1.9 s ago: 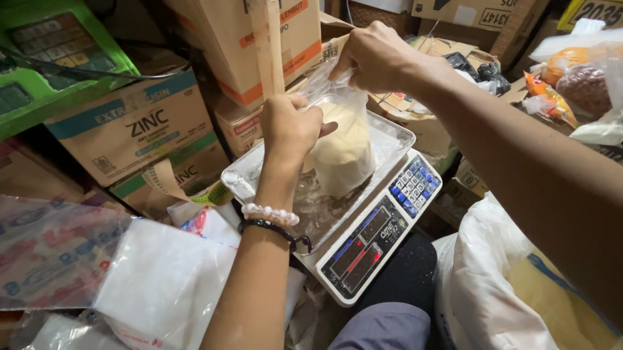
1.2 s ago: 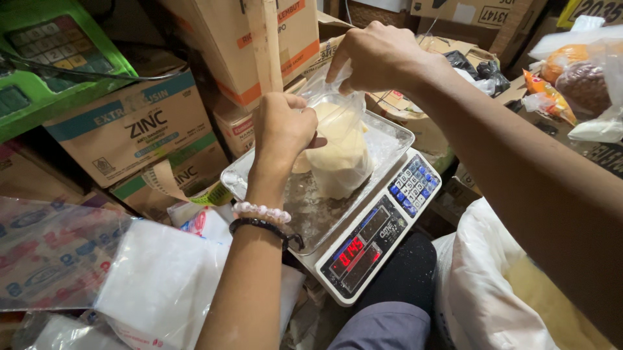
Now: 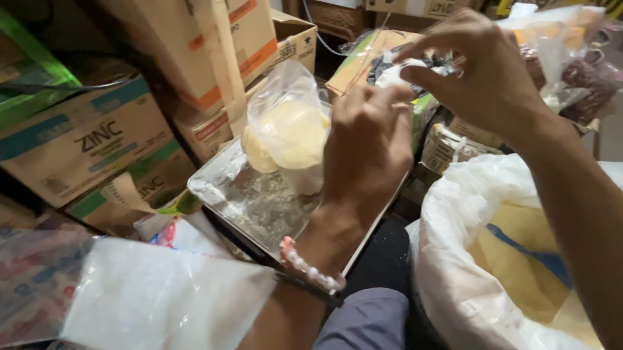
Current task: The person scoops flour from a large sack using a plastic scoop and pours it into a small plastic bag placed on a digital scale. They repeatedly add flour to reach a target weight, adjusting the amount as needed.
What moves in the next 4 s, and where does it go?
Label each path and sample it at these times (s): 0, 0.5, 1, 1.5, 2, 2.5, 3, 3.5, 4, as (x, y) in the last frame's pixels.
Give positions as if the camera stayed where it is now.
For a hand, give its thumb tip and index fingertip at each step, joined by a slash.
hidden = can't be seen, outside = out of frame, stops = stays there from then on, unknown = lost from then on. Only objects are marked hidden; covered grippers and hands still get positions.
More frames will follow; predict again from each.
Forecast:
translucent plastic scoop: (578, 321) (578, 321) (578, 321) (617, 287) (567, 280) (558, 299) (559, 296) (583, 276) (599, 246)
left hand: (410, 111)/(408, 90) (505, 221)/(507, 220) (495, 261)/(495, 258) (493, 267)/(492, 265) (491, 260)/(497, 252) (494, 254)/(500, 244) (496, 242)/(502, 224) (530, 200)/(522, 198) (493, 151)/(510, 157)
right hand: (407, 75)/(404, 58) (542, 247)/(564, 228) (566, 303)/outside (582, 305)/outside (528, 303)/(580, 252) (555, 298)/(596, 290) (587, 289)/(579, 300) (613, 277)/(589, 283) outside/(575, 258)

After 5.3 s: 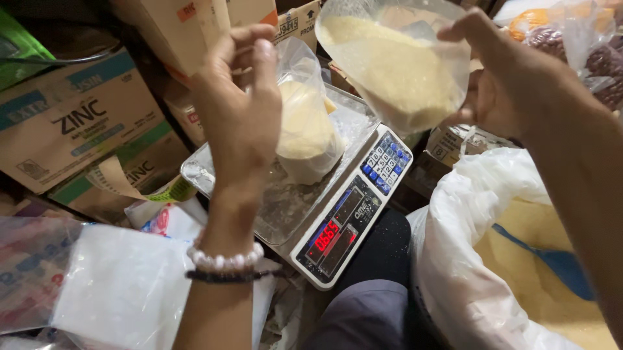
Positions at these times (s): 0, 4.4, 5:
translucent plastic scoop: (394, 60) (348, 7) (350, 2)
left hand: (264, 46)/(274, 37) (254, 53)/(266, 46) (252, 58)/(265, 45)
right hand: (451, 36)/(442, 36) outside outside

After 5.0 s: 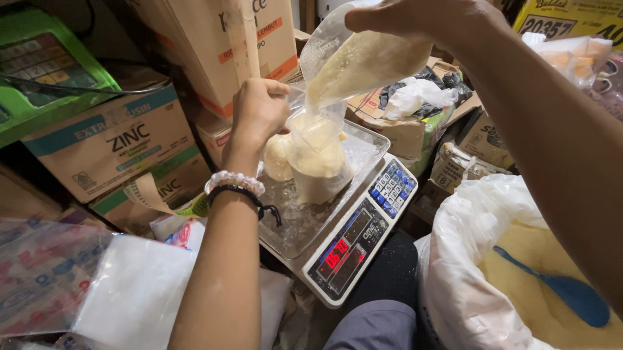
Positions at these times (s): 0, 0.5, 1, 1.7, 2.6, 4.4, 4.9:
left hand: (279, 100)/(289, 89) (278, 101)/(288, 88) (278, 100)/(287, 91) (270, 108)/(290, 90) (245, 115)/(266, 126) (268, 137)/(279, 136) (267, 137)/(280, 135)
right hand: (357, 28)/(398, 0) (358, 24)/(391, 6) (368, 24)/(386, 10) (374, 27)/(388, 12) (375, 31)/(392, 19) unknown

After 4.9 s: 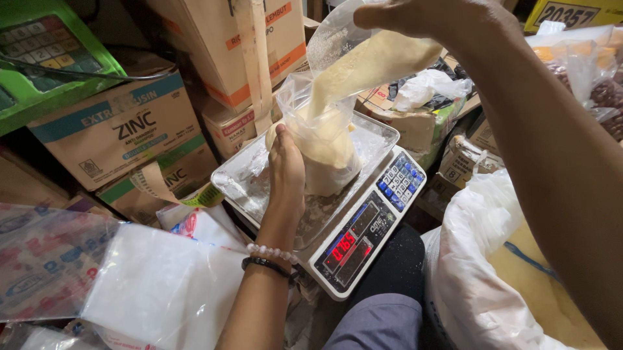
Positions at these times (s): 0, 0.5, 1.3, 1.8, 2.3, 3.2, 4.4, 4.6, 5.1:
translucent plastic scoop: (368, 53) (372, 54) (380, 55) (379, 61) (373, 54) (367, 55) (376, 55) (375, 54) (370, 52)

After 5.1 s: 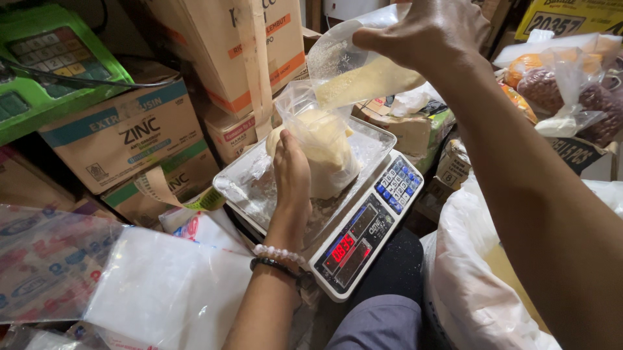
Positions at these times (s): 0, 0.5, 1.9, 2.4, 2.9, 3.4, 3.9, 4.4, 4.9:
translucent plastic scoop: (362, 63) (354, 61) (351, 61) (347, 60) (343, 60) (348, 63) (364, 72) (383, 90) (424, 130)
left hand: (281, 132)/(291, 131) (282, 131)/(291, 132) (283, 131)/(294, 131) (284, 130)/(291, 132) (283, 133)/(290, 135) (284, 134)/(287, 132) (291, 135)/(286, 138) (311, 143)/(293, 140) (357, 166)/(333, 162)
right hand: (360, 45)/outside (351, 48)/outside (344, 53)/outside unknown

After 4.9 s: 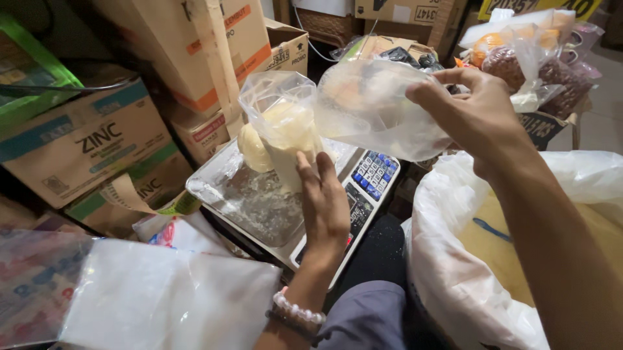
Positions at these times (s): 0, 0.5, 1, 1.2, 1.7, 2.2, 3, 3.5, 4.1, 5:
translucent plastic scoop: (382, 109) (435, 152) (490, 190) (502, 200) (528, 223) (559, 244) (535, 257) (519, 267) (523, 277) (554, 255)
left hand: (317, 152)/(297, 150) (389, 184)/(369, 165) (440, 209)/(431, 178) (455, 216)/(450, 188) (473, 224)/(455, 194) (488, 240)/(475, 204) (490, 249)/(479, 212) (491, 248)/(479, 210) (501, 225)/(473, 199) (497, 206)/(468, 186)
right hand: (415, 91)/(427, 87) (474, 143)/(486, 133) (529, 180)/(540, 173) (541, 190)/(550, 185) (568, 217)/(591, 211) (577, 238)/outside (513, 268)/(574, 243) (507, 269)/(549, 256) (555, 262)/(549, 267) (614, 249)/(580, 250)

